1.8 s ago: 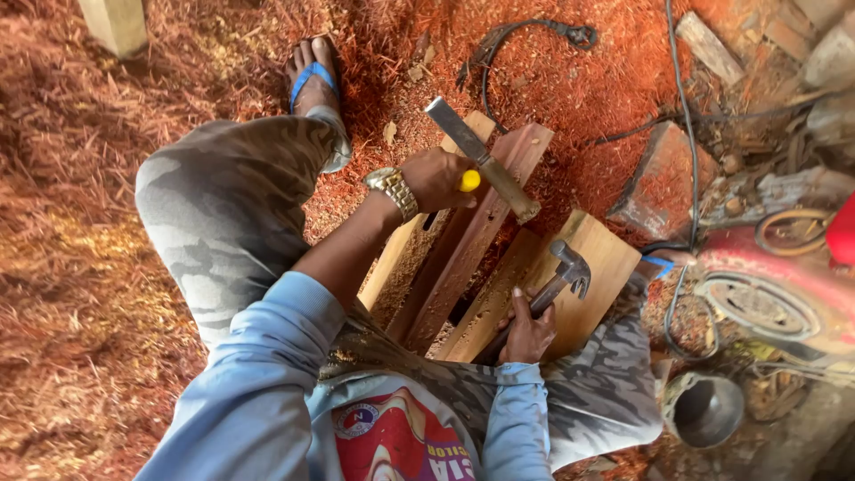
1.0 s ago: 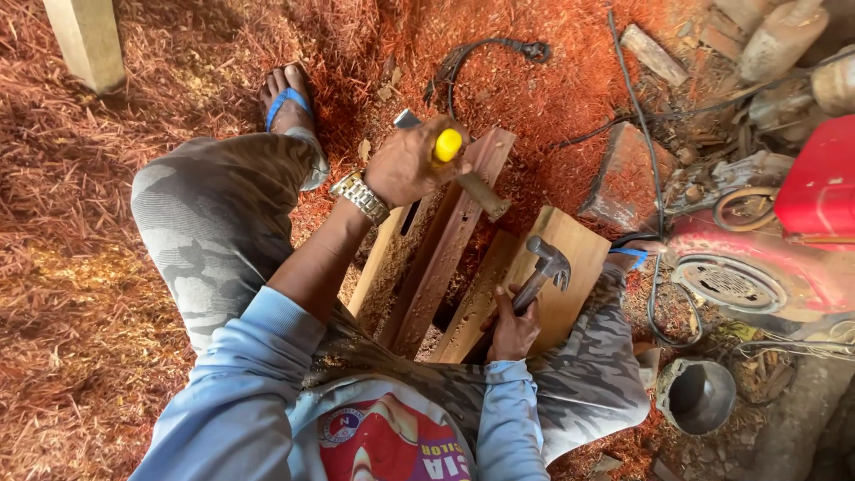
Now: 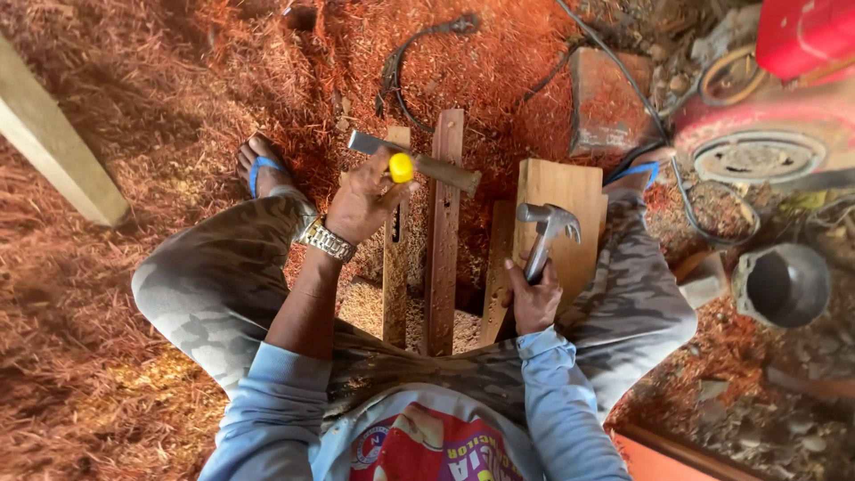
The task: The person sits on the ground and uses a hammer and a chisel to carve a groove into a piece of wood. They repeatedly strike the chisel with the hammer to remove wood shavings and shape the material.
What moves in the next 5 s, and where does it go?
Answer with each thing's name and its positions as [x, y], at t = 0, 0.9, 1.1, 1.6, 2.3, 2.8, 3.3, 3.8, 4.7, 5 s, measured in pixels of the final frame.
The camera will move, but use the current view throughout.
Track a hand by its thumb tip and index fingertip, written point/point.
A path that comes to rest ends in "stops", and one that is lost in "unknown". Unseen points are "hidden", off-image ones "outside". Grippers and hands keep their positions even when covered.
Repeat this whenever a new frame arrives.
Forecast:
claw hammer: [544, 240] [514, 252] [503, 243] [446, 209] [442, 200] [431, 200] [438, 193] [419, 191] [456, 216] [453, 213]
yellow-handled narrow chisel: [401, 170] [400, 165] [411, 180] [417, 197] [411, 197] [406, 196] [404, 193] [401, 189] [390, 184] [408, 192]
left hand: [415, 187]/[410, 166] [411, 176]/[410, 151] [417, 185]/[412, 168] [410, 207]/[414, 186] [414, 199]/[418, 185] [412, 202]/[415, 192] [410, 191]/[406, 175] [411, 195]/[411, 191] [395, 168]/[405, 171] [409, 173]/[416, 180]
right hand: [510, 261]/[523, 257] [484, 274]/[497, 264] [475, 271]/[488, 260] [442, 245]/[465, 236] [438, 230]/[456, 214] [442, 242]/[456, 215] [438, 225]/[454, 210] [434, 234]/[447, 199] [449, 255]/[452, 243] [436, 250]/[452, 247]

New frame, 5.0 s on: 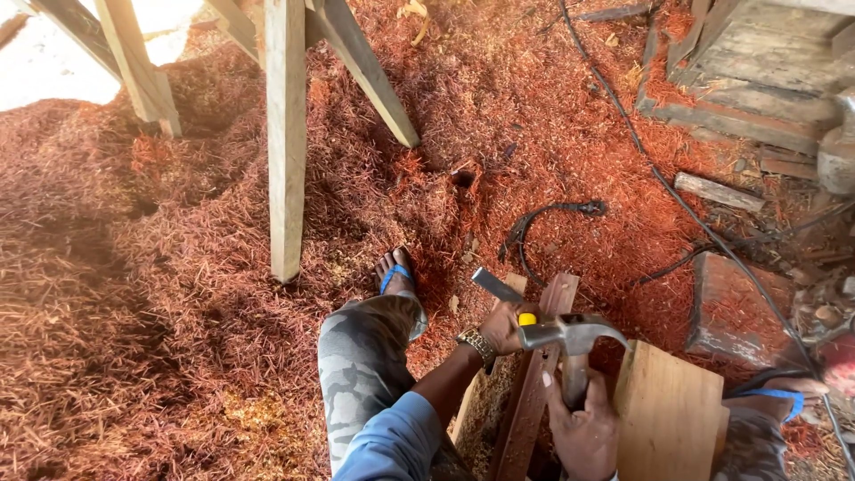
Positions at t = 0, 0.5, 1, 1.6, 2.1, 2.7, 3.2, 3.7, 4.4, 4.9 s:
claw hammer: [576, 351] [574, 338] [596, 354] [583, 361] [599, 369] [604, 378] [600, 383] [561, 338] [542, 331] [602, 367]
yellow-handled narrow chisel: [526, 321] [526, 321] [526, 322] [523, 345] [517, 295] [541, 309] [540, 309] [532, 308] [512, 322] [553, 309]
left hand: [531, 305]/[536, 313] [534, 333]/[538, 317] [530, 337]/[539, 314] [534, 350]/[538, 338] [541, 298]/[537, 294] [555, 333]/[560, 318] [567, 327]/[553, 318] [548, 327]/[547, 316] [540, 355]/[547, 337] [557, 332]/[563, 310]
right hand: [552, 381]/[567, 383] [556, 369]/[570, 372] [570, 374]/[585, 371] [559, 387]/[580, 390] [572, 393]/[588, 390] [574, 402]/[595, 395] [574, 407]/[594, 407] [553, 376]/[569, 383] [548, 375]/[566, 348] [581, 394]/[599, 393]

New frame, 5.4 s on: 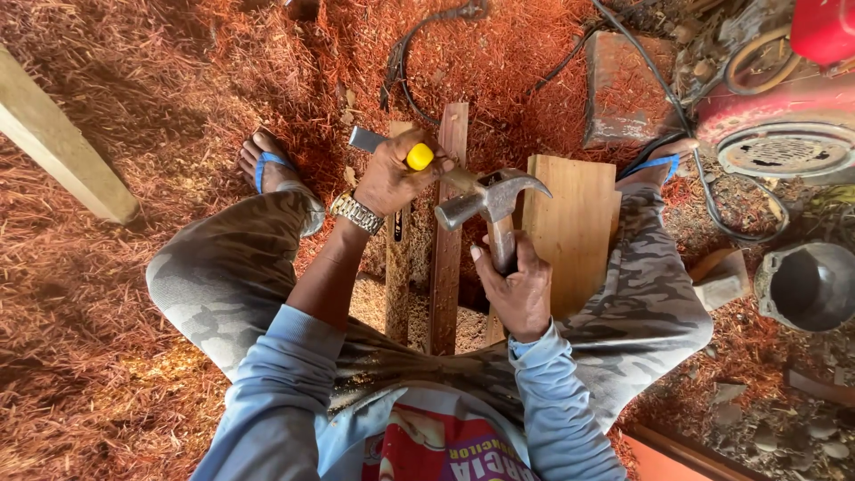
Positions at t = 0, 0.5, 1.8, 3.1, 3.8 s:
claw hammer: [498, 215] [463, 197] [460, 177] [451, 195] [430, 172]
yellow-handled narrow chisel: [418, 159] [421, 168] [409, 153] [410, 168] [405, 174]
left hand: [450, 171]/[441, 164] [443, 181]/[442, 163] [439, 159]/[431, 148] [429, 176]/[431, 154] [428, 173]/[427, 160]
right hand: [477, 248]/[495, 239] [457, 228]/[472, 218] [450, 213]/[468, 199] [452, 224]/[463, 213] [446, 214]/[462, 192]

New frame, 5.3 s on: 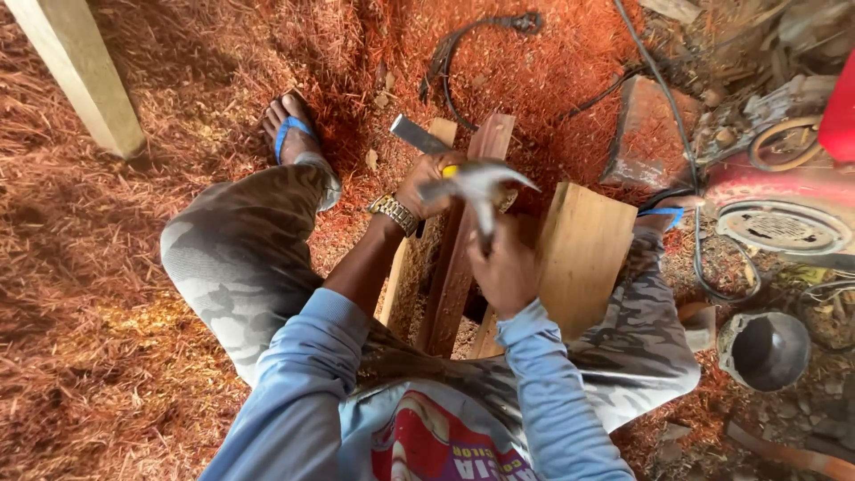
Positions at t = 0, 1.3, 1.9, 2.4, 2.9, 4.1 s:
claw hammer: [478, 198] [498, 165] [499, 193] [488, 187] [465, 191] [514, 223]
yellow-handled narrow chisel: [449, 172] [450, 171] [456, 155] [444, 162] [436, 163] [440, 172]
left hand: [461, 184]/[468, 171] [458, 183]/[459, 164] [472, 168]/[466, 162] [451, 175]/[450, 153] [456, 170]/[456, 160] [452, 170]/[451, 170]
right hand: [476, 232]/[499, 218] [471, 206]/[486, 197] [470, 237]/[485, 228] [471, 223]/[482, 205] [467, 230]/[478, 216] [479, 256]/[495, 245]

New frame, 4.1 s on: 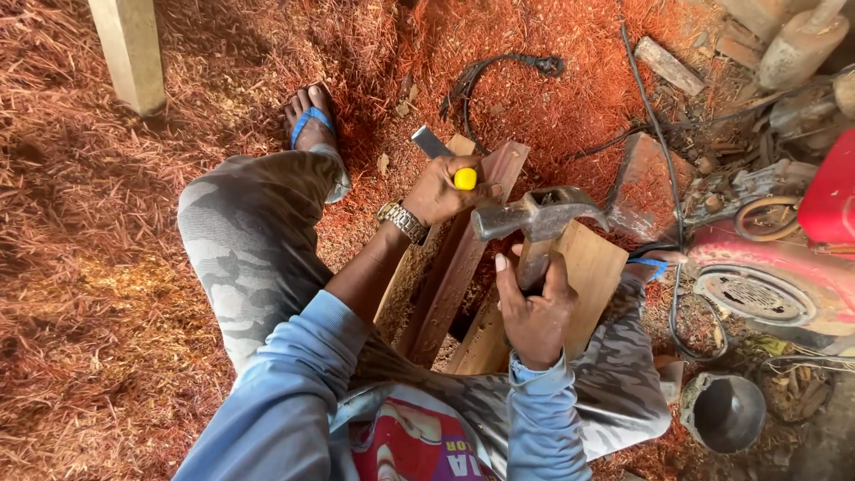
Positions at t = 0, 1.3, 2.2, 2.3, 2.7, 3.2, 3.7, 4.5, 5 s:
claw hammer: [541, 234] [469, 199] [470, 206] [469, 210] [518, 220] [514, 233] [486, 194] [472, 205] [497, 210]
yellow-handled narrow chisel: [464, 179] [448, 192] [457, 187] [458, 186] [462, 184] [459, 184] [455, 182] [438, 231] [428, 261]
left hand: [476, 179]/[475, 179] [461, 183]/[466, 168] [466, 184]/[470, 169] [454, 186]/[464, 175] [478, 195]/[477, 195] [466, 191]/[472, 172] [458, 182]/[470, 163] [460, 179]/[464, 173] [440, 218]/[444, 200]
right hand: [502, 260]/[519, 252] [469, 241]/[491, 215] [472, 243]/[491, 216] [471, 246]/[492, 214] [493, 250]/[506, 252] [490, 258]/[504, 256] [483, 232]/[499, 226] [474, 238]/[495, 211] [483, 245]/[500, 234]

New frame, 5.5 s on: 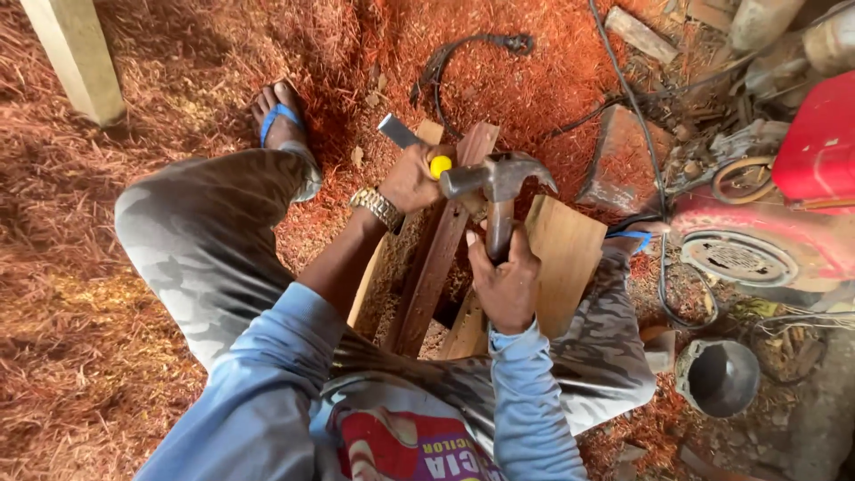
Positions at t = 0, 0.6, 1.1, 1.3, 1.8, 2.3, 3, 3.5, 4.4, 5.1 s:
claw hammer: [501, 198] [461, 184] [478, 195] [451, 201] [537, 235] [529, 255] [554, 275] [569, 282] [576, 317] [556, 308]
yellow-handled narrow chisel: [440, 167] [431, 176] [435, 178] [436, 178] [439, 180] [444, 175] [484, 75] [399, 279] [452, 316] [452, 316]
wooden-handled wide chisel: [429, 154] [429, 154] [429, 154] [429, 154] [429, 154] [429, 154] [429, 154] [429, 154] [473, 145] [474, 194]
left hand: [460, 188]/[454, 170] [429, 161]/[438, 155] [428, 166]/[441, 165] [452, 185]/[459, 170] [449, 193]/[455, 182] [460, 172]/[455, 165] [479, 105]/[463, 110] [453, 313]/[466, 295] [512, 162]/[515, 120] [502, 230]/[501, 169]
right hand: [474, 235]/[486, 233] [457, 228]/[474, 218] [467, 228]/[480, 221] [455, 241]/[470, 218] [503, 259]/[516, 255] [492, 276]/[504, 270] [519, 289]/[534, 280] [529, 294]/[541, 286] [536, 323]/[556, 310] [520, 330]/[537, 321]

